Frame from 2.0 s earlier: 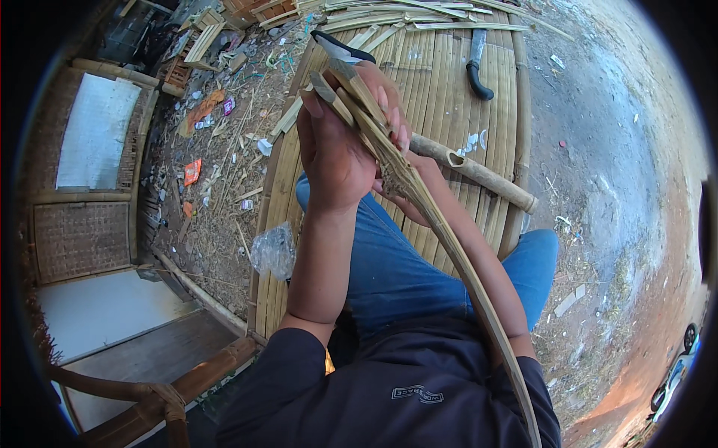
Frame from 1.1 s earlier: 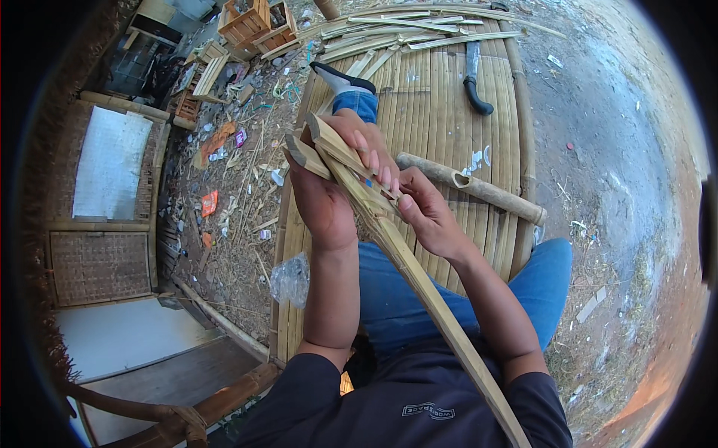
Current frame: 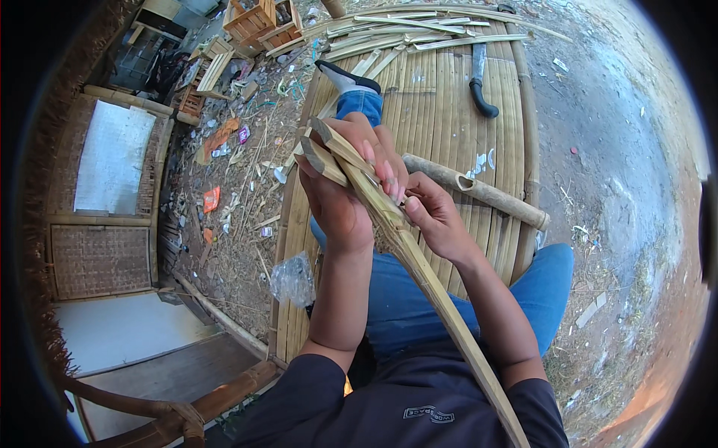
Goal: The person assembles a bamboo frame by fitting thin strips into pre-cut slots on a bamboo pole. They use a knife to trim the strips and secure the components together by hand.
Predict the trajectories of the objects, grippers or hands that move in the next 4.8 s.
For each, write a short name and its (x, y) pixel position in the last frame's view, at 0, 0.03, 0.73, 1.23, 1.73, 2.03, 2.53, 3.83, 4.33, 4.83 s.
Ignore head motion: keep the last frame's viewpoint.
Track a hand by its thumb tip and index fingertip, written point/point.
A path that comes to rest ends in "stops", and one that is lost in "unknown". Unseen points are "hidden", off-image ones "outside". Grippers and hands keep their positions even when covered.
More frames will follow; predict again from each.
long thin bamboo strip: (432, 289) (431, 289) (542, 183) (572, 125) (571, 65) (578, 78) (569, 80) (612, 302) (611, 305) (606, 317)
pair of short flat bamboo slats: (350, 170) (349, 171) (388, 138) (390, 137) (382, 70) (398, 59) (380, 67) (488, 282) (483, 285) (478, 300)
left hand: (307, 153)/(363, 156) (319, 152)/(361, 157) (340, 92)/(383, 104) (346, 85)/(382, 100) (362, 62)/(385, 73) (385, 69)/(403, 81) (368, 78)/(387, 83) (591, 350)/(581, 301) (585, 349)/(572, 318) (559, 369)/(549, 346)
right hand: (402, 199)/(393, 197) (402, 199)/(393, 197) (517, 352)/(587, 155) (581, 183)/(575, 140) (529, 216)/(518, 213) (528, 222)/(518, 218) (526, 225)/(517, 222) (605, 359)/(589, 286) (582, 367)/(568, 333) (584, 373)/(550, 365)

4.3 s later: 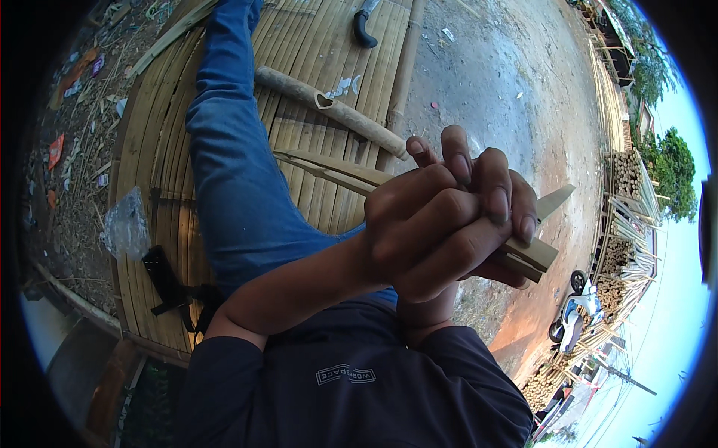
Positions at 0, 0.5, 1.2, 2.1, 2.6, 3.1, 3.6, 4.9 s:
long thin bamboo strip: (550, 204) (548, 215) (546, 235) (528, 268) (537, 256) (541, 255) (530, 280) (525, 281)
pair of short flat bamboo slats: (376, 183) (375, 197) (459, 303) (413, 325) (432, 269) (437, 257) (416, 307) (414, 305)
left hand: (515, 258)/(512, 214) (490, 281)/(494, 247) (471, 278)/(459, 259) (433, 300)/(402, 270) (445, 283)/(410, 195) (409, 268)/(418, 186) (336, 302)/(396, 238) (381, 271)/(392, 237)
right hand: (520, 276)/(505, 234) (528, 280)/(495, 272) (501, 312)/(467, 302) (483, 354)/(413, 309) (481, 309)/(431, 233) (479, 287)/(434, 222) (455, 338)/(408, 279) (463, 350)/(404, 275)

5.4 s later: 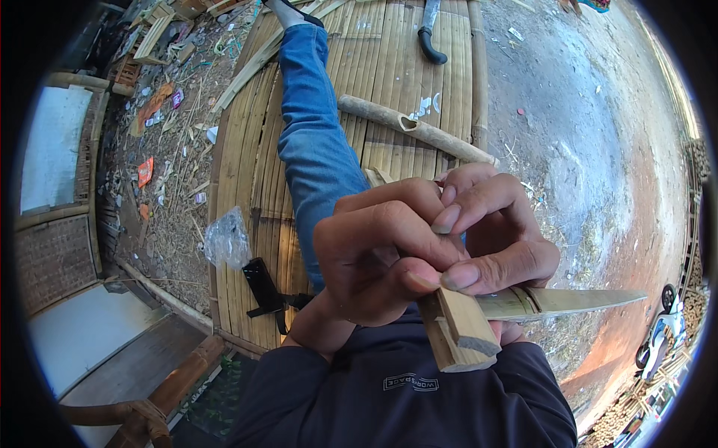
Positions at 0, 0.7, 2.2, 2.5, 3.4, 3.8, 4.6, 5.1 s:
long thin bamboo strip: (567, 301) (574, 303) (573, 306) (573, 301) (583, 308) (588, 286) (598, 314) (576, 340)
pair of short flat bamboo slats: (454, 319) (468, 311) (467, 302) (466, 303) (489, 271) (504, 237) (482, 262) (450, 315)
left hand: (420, 287)/(445, 256) (425, 272)/(447, 254) (462, 323)/(462, 255) (464, 320)/(459, 257) (469, 244)/(487, 199) (475, 188)/(507, 169) (428, 307)/(483, 207) (395, 345)/(455, 255)
right hand: (502, 367)/(456, 295) (488, 353)/(461, 291) (438, 294)/(477, 290) (440, 300)/(475, 290) (497, 351)/(483, 215) (513, 330)/(513, 179) (480, 331)/(503, 247) (464, 370)/(471, 297)

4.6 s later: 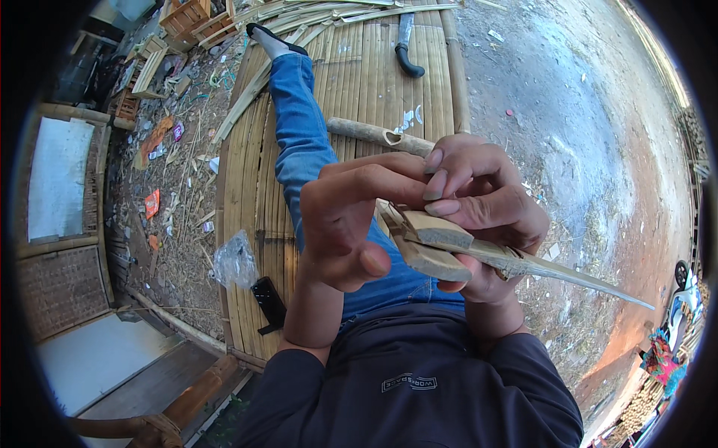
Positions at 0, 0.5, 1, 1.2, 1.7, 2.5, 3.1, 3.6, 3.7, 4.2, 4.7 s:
long thin bamboo strip: (552, 271) (532, 300) (530, 299) (534, 297) (533, 295) (532, 299) (534, 296) (604, 199) (611, 194) (592, 168) (611, 164)
pair of short flat bamboo slats: (424, 235) (403, 284) (402, 286) (408, 284) (412, 282) (415, 277) (421, 261) (446, 110) (450, 108) (423, 121) (425, 123)
left hand: (374, 272)/(430, 193) (357, 312)/(410, 237) (362, 332)/(414, 241) (369, 328)/(417, 237) (401, 297)/(414, 233) (396, 298)/(423, 229) (391, 295)/(423, 212) (420, 90)/(439, 99) (423, 90)/(441, 99) (388, 82)/(438, 72) (445, 151)/(381, 101)
right hand: (431, 296)/(441, 220) (418, 332)/(419, 267) (412, 325)/(421, 275) (419, 336)/(425, 275) (419, 329)/(431, 276) (422, 329)/(437, 274) (429, 314)/(440, 247) (449, 112)/(455, 76) (476, 99)/(465, 77) (475, 30)/(450, 11) (451, 55)/(443, 45)

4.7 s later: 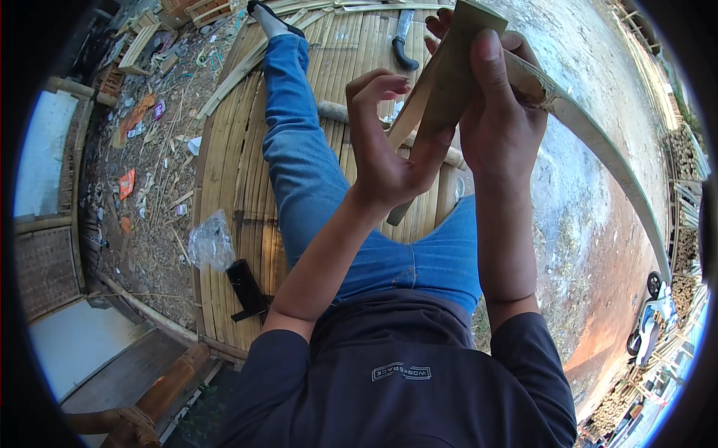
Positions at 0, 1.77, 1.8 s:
long thin bamboo strip: (606, 151) (571, 222) (571, 222)
pair of short flat bamboo slats: (440, 101) (414, 128) (414, 128)
left hand: (451, 131)/(398, 77) (422, 181)/(403, 142) (422, 182)/(403, 144)
right hand: (477, 43)/(468, 34) (412, 164)/(451, 102) (412, 164)/(450, 103)

